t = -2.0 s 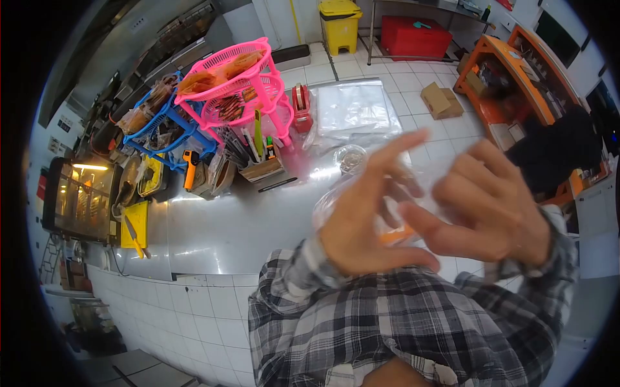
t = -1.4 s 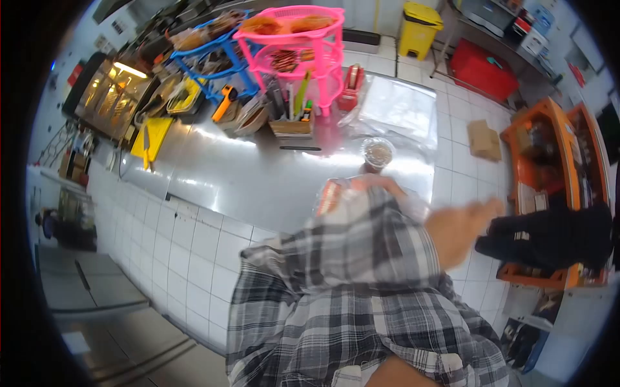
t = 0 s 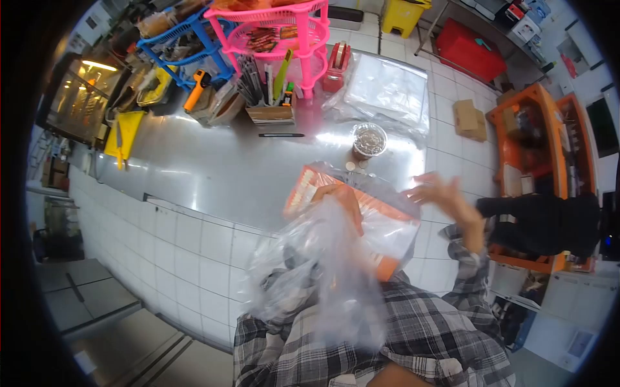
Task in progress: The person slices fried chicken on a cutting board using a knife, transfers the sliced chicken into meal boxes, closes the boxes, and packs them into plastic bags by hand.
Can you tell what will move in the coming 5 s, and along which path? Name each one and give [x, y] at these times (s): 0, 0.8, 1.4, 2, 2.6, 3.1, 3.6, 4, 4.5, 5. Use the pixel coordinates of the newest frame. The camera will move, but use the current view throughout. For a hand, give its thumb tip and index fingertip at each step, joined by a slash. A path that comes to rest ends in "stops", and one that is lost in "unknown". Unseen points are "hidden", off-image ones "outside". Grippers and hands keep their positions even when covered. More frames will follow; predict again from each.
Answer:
orange meal box in a clear plastic bag: [351, 221] [163, 183] [180, 177] [221, 190] [228, 192] [227, 194] [220, 194] [220, 195] [236, 188] [233, 188]
left hand: [356, 262]/[347, 255] [112, 193]/[143, 191] [167, 197]/[180, 188] [227, 194]/[227, 164] [222, 191]/[218, 168] [223, 179]/[226, 168] [223, 184]/[222, 177] [218, 180]/[218, 177] [221, 198]/[222, 189] [228, 192]/[230, 192]
right hand: [453, 178]/[409, 179] [285, 126]/[269, 142] [268, 97]/[270, 87] [267, 101]/[271, 85] [270, 95]/[274, 76] [249, 163]/[273, 135] [213, 183]/[213, 167] [227, 172]/[231, 160] [246, 148]/[250, 140] [226, 187]/[224, 174]

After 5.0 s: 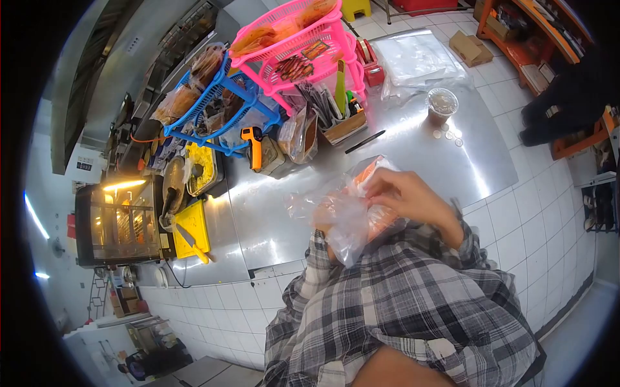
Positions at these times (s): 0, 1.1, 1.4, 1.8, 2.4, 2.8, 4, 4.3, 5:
left hand: [365, 206]/[363, 207] [342, 200]/[331, 199] [352, 218]/[346, 215] [345, 217]/[340, 215] [348, 223]/[346, 216] [349, 221]/[342, 210] [354, 226]/[345, 223] [347, 212]/[339, 211] [308, 182]/[251, 215]
right hand: [376, 193]/[369, 183] [346, 206]/[360, 176] [341, 217]/[348, 191] [354, 201]/[370, 170] [359, 218]/[365, 187] [360, 217]/[364, 190] [355, 208]/[358, 175] [358, 204]/[354, 172] [430, 83]/[420, 66]

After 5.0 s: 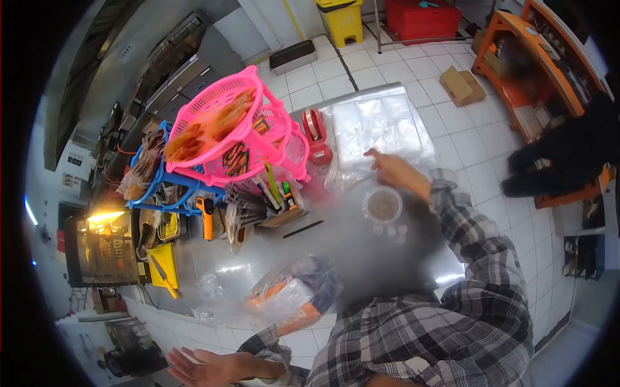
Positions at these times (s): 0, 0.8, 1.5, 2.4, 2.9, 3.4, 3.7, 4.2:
flat clear plastic bag: [356, 174] [370, 159] [381, 117] [391, 119] [387, 121] [388, 125] [384, 125] [370, 127]
left hand: [195, 342]/[168, 357] [326, 211]/[313, 201] [364, 130]/[366, 119] [393, 140]/[386, 110] [392, 141]/[385, 111] [387, 143]/[376, 117] [387, 151]/[384, 128] [391, 141]/[382, 115]
right hand: [377, 174]/[367, 154] [387, 154]/[376, 137] [398, 116]/[394, 101] [400, 110]/[400, 92] [398, 106]/[395, 96] [402, 95]/[404, 78] [388, 102]/[385, 90] [419, 78]/[424, 66]

